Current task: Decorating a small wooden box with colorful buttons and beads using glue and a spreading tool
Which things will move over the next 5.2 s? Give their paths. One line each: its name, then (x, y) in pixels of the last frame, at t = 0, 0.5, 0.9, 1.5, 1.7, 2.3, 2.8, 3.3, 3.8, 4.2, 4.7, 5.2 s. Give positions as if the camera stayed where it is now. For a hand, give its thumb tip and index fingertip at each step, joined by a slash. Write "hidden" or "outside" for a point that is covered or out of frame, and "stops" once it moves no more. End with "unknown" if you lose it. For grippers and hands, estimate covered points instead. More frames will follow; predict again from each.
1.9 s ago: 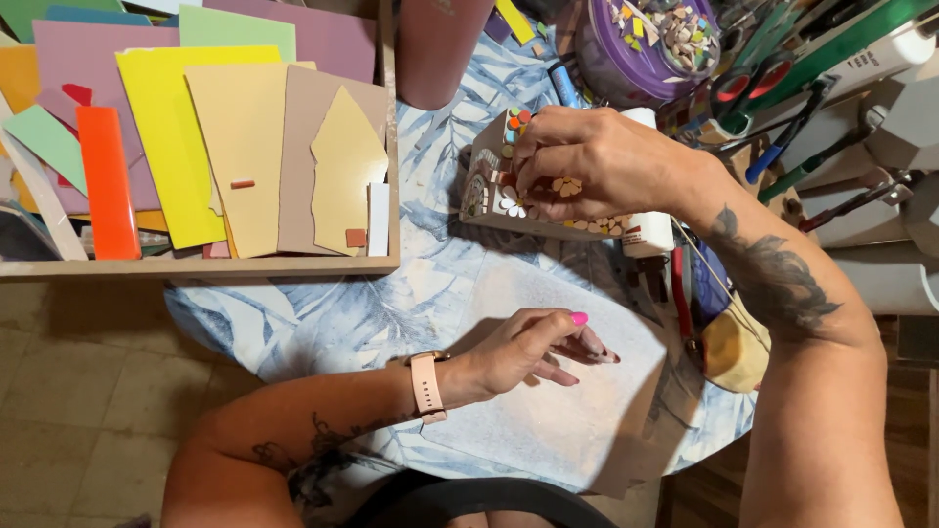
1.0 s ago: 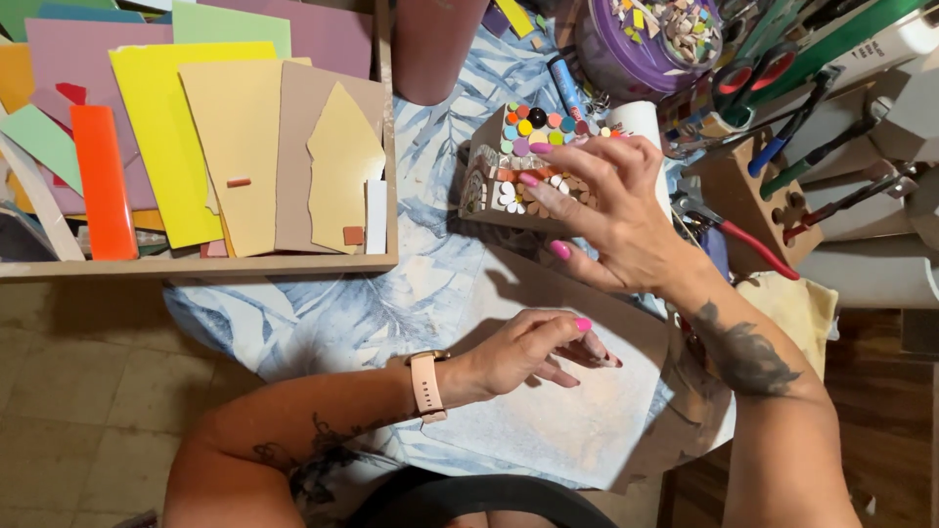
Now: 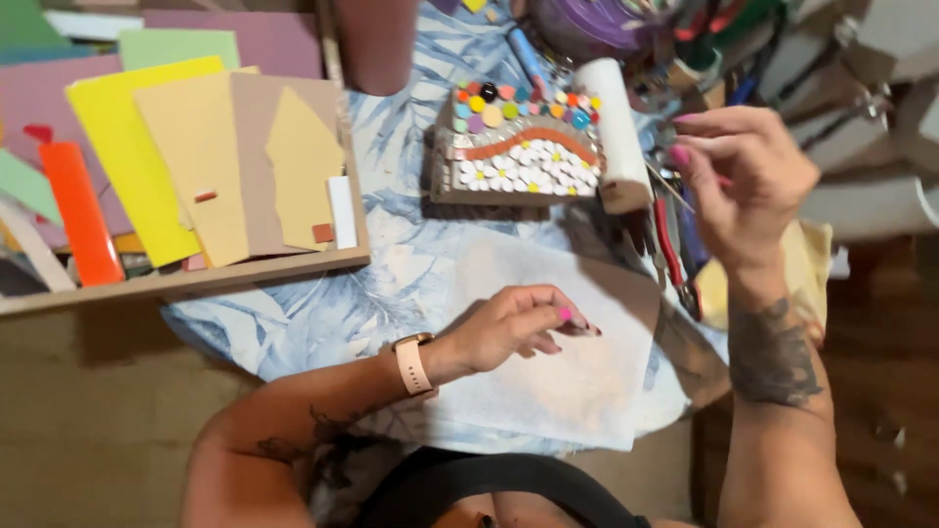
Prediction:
long thin wooden skewer: (685, 204) (685, 204) (745, 220) (704, 149) (716, 156) (708, 136) (718, 123) (693, 129) (687, 136) stops
left hand: (568, 310)/(576, 324) (580, 334)/(597, 315) (500, 245)/(516, 203) (482, 222)/(437, 144) (478, 216)/(432, 137) (505, 229)/(455, 160) (521, 242)/(466, 164) (510, 233)/(448, 154) stops
right hand: (681, 135)/(684, 149) (706, 245)/(729, 234) (762, 244)/(773, 247) (690, 130)/(653, 103) (680, 140)/(650, 134) (707, 124)/(678, 123) (739, 107)/(703, 109) (666, 122)/(634, 124) (670, 126)/(644, 124) (652, 129)/(620, 131) (651, 130)/(622, 132) (652, 133)/(628, 137)

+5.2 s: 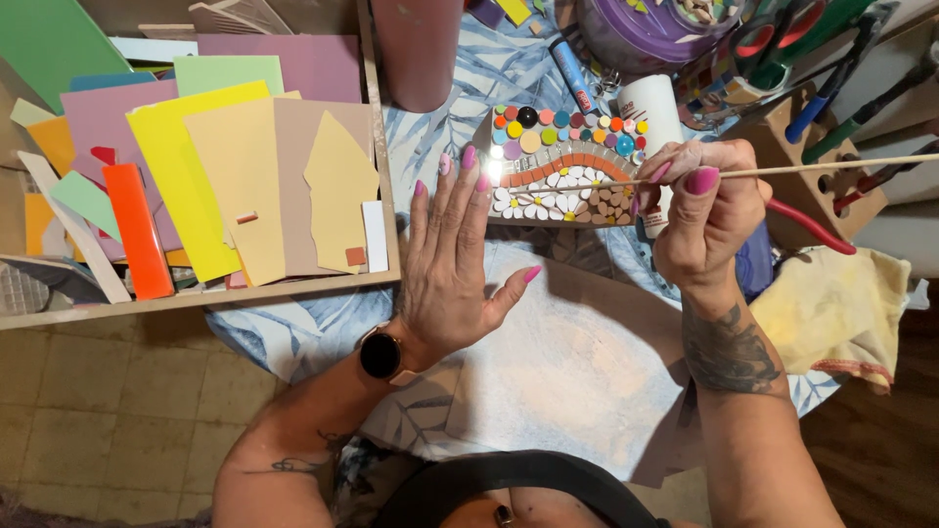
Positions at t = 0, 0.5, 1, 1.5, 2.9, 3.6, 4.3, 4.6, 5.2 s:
long thin wooden skewer: (738, 173) (739, 174) (740, 174) (739, 176) (737, 180) (737, 184) (747, 202) (740, 338) (734, 316)
left hand: (538, 264)/(484, 183) (538, 264)/(485, 182) (538, 266)/(492, 184) (538, 265)/(491, 185) (537, 264)/(493, 186) (538, 266)/(492, 184) (560, 290)/(506, 201) (548, 294)/(532, 286) (545, 319)/(522, 309)
right hand: (701, 174)/(674, 173) (705, 172)/(680, 173) (708, 172)/(680, 171) (708, 176)/(680, 174) (699, 179)/(675, 176) (704, 181)/(680, 175) (728, 206)/(680, 200) (710, 352)/(668, 346) (587, 324)/(570, 319)

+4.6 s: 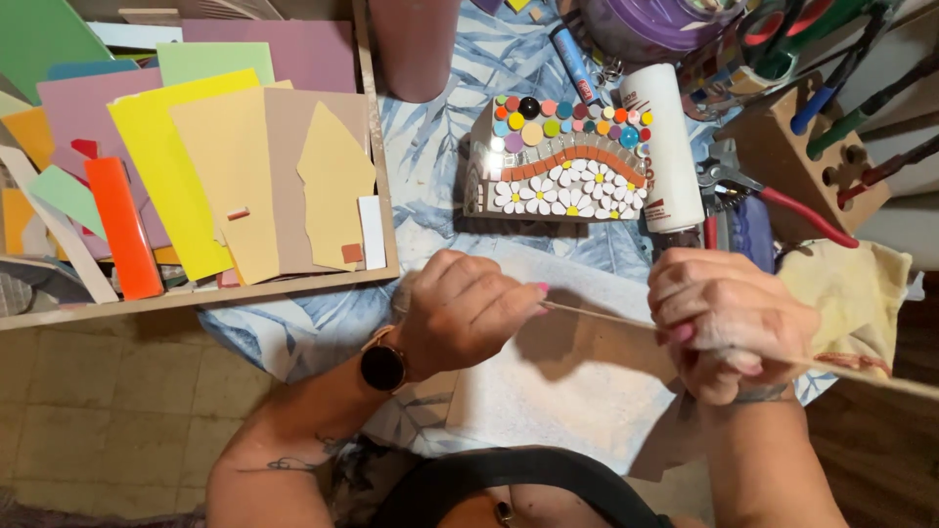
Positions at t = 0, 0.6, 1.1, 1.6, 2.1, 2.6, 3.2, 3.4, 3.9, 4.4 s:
long thin wooden skewer: (748, 349) (742, 326) (745, 187) (733, 194) (728, 191) (728, 193) (724, 197) (724, 197) (723, 199) (787, 203)
left hand: (549, 299)/(532, 291) (546, 326)/(522, 314) (525, 264)/(459, 177) (522, 271)/(467, 182) (522, 271)/(470, 183) (521, 273)/(470, 182) (521, 273)/(470, 183) (521, 274)/(469, 183) (521, 274)/(470, 183) (508, 273)/(446, 189)
right hand: (720, 367)/(672, 355) (590, 334)/(572, 327) (593, 195)/(567, 190) (575, 199)/(555, 192) (570, 199)/(551, 193) (571, 199)/(552, 192) (571, 199)/(551, 197) (569, 199)/(552, 195) (568, 201)/(551, 197) (677, 189)/(639, 179)

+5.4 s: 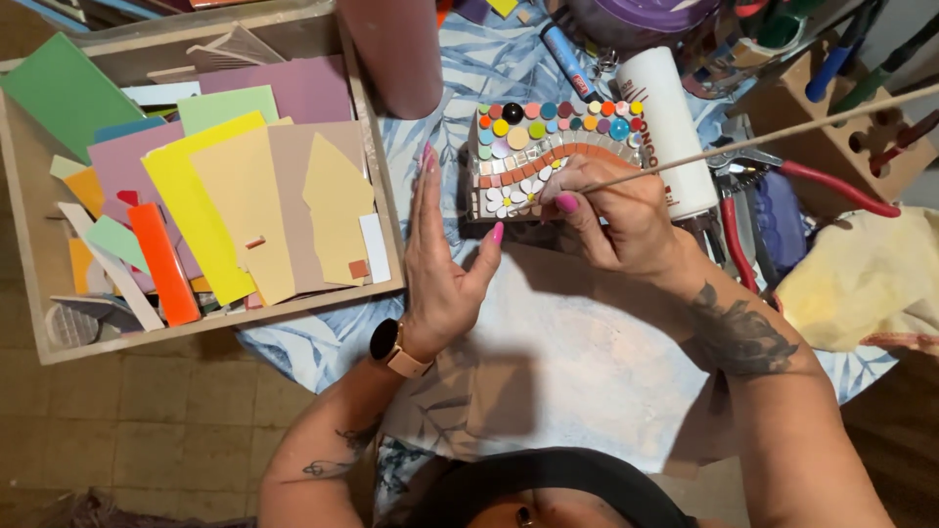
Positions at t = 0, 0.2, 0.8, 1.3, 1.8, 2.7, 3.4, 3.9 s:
long thin wooden skewer: (748, 142) (742, 144) (736, 139) (732, 152) (726, 157) (755, 148) (794, 124) (765, 86)
left hand: (499, 229)/(436, 163) (497, 225)/(433, 162) (498, 238)/(451, 177) (510, 250)/(481, 211) (511, 252)/(481, 214) (511, 253)/(482, 215) (506, 258)/(465, 214) (499, 253)/(457, 209)
right hand: (556, 199)/(538, 196) (556, 197)/(537, 197) (562, 189)/(544, 188) (554, 192)/(536, 191) (551, 193)/(535, 195) (596, 165)/(572, 163) (659, 125)/(624, 131) (595, 155)/(579, 170)

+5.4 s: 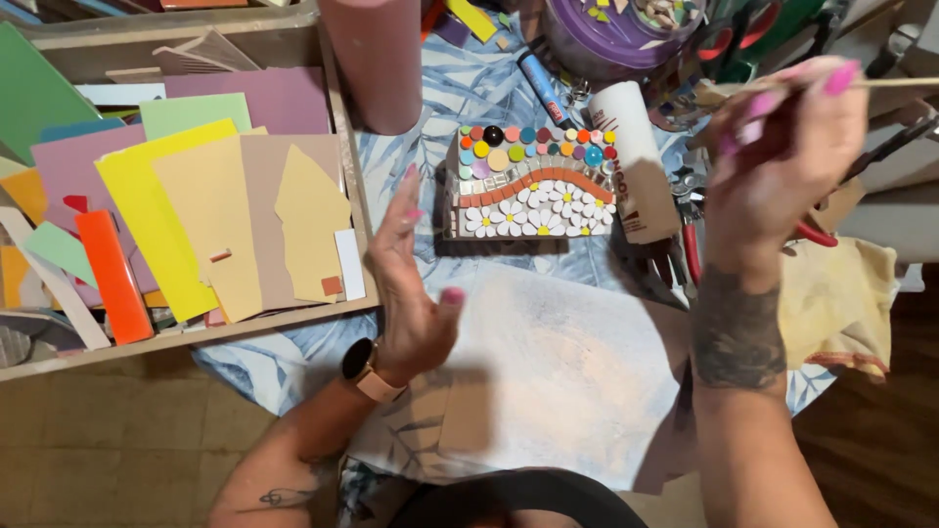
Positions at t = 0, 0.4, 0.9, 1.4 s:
long thin wooden skewer: (873, 84) (871, 69) (739, 95) (834, 119)
left hand: (453, 290)/(416, 213) (427, 283)/(413, 212) (428, 272)/(412, 206) (536, 359)/(486, 327)
right hand: (831, 74)/(789, 79) (826, 71)/(792, 83) (619, 140)/(592, 155) (800, 128)/(755, 141)

